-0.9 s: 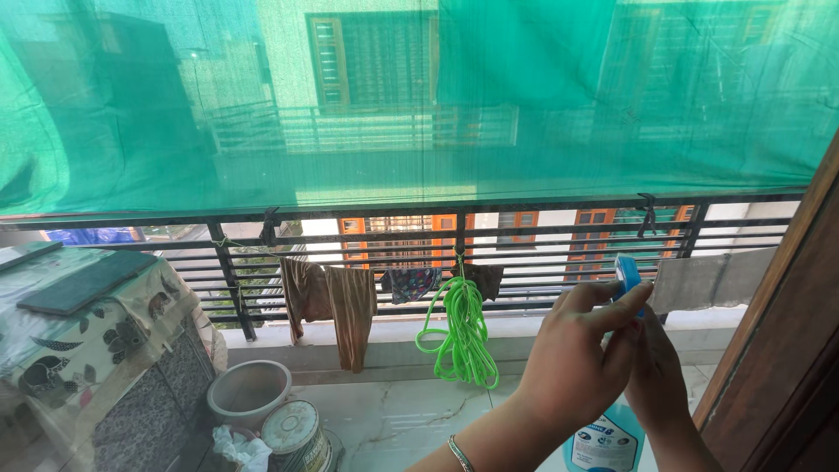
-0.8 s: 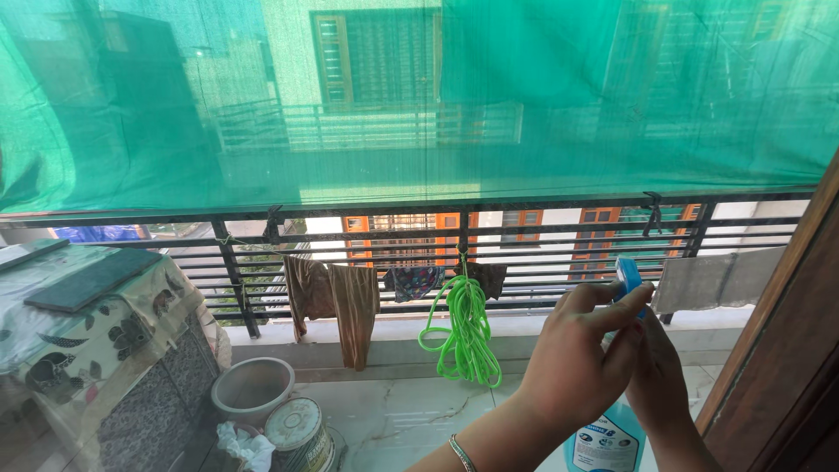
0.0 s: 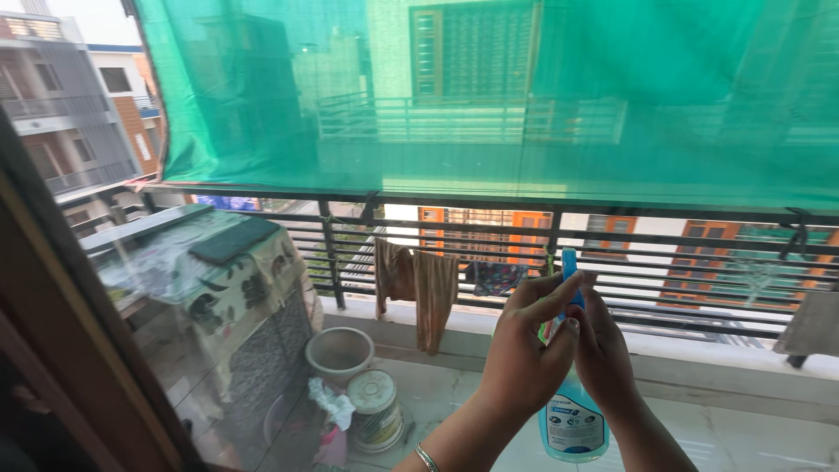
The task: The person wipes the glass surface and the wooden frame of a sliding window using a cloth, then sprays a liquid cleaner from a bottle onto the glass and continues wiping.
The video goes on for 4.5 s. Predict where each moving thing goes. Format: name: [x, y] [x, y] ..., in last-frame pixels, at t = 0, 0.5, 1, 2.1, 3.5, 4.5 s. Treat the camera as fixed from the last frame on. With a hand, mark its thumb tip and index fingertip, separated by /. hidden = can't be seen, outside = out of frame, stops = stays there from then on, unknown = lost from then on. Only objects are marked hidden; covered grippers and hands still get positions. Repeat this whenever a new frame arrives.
blue glass cleaner spray bottle: [573, 370] [567, 371] [635, 320] outside hidden hidden
left hand: [570, 322]/[579, 271] [576, 349]/[576, 282] [656, 290]/[661, 216] outside unknown
right hand: [576, 309]/[576, 280] [573, 319]/[575, 285] [650, 263]/[648, 251] outside unknown

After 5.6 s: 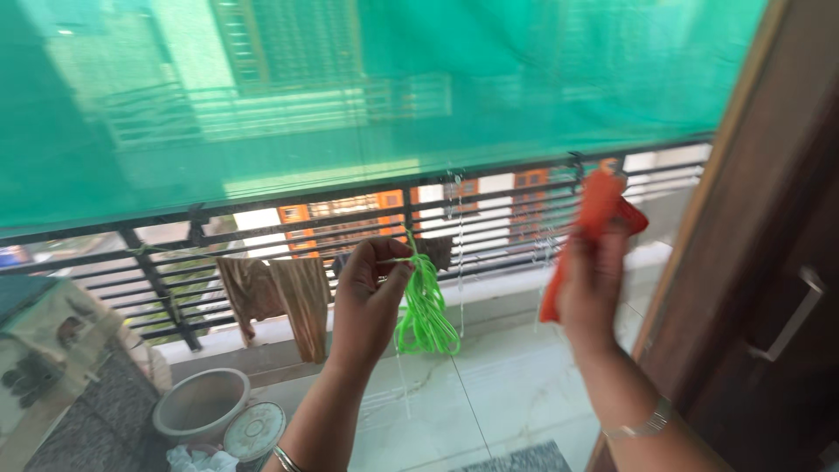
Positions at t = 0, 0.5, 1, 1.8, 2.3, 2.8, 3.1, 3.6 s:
orange-red cloth: [594, 236] [582, 155] [609, 181] [399, 180] [480, 156] [545, 205] [553, 263] [598, 233]
left hand: [406, 269]/[406, 256] [357, 240]/[360, 232] [325, 246]/[329, 238] [296, 261]/[299, 252] [290, 272]/[292, 265] [307, 287]/[311, 281] [334, 289]/[337, 282] [348, 291]/[352, 287]
right hand: [577, 237]/[581, 217] [525, 167]/[548, 119] [551, 167]/[574, 139] [354, 197]/[356, 144] [392, 147]/[405, 97] [500, 198]/[503, 179] [474, 276]/[514, 251] [549, 244]/[585, 214]

